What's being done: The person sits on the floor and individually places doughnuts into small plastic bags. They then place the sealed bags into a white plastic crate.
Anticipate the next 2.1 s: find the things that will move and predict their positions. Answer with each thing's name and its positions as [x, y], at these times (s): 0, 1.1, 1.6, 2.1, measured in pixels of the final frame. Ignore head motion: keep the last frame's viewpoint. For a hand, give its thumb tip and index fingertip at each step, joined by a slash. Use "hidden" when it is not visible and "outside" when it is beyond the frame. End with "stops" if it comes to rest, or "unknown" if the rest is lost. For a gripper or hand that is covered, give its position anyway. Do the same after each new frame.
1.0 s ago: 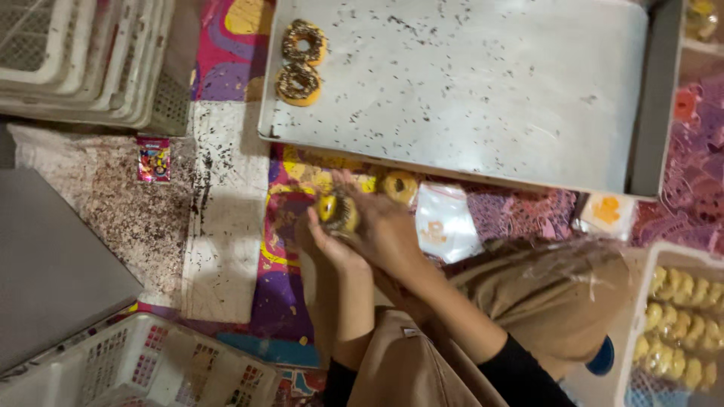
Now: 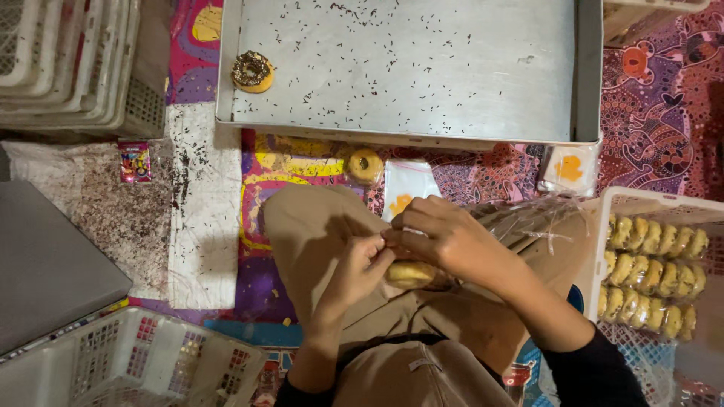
chocolate sprinkle doughnut: [409, 272] [370, 252] [321, 227] [360, 181]
small clear plastic bag with yellow logo: [407, 262] [370, 241] [323, 234] [360, 186]
left hand: [393, 252]/[396, 253] [351, 203]/[357, 211] [310, 235]/[305, 243] [345, 183]/[346, 188]
right hand: [411, 258]/[395, 238] [387, 207]/[381, 223] [347, 231]/[346, 238] [360, 186]/[374, 186]

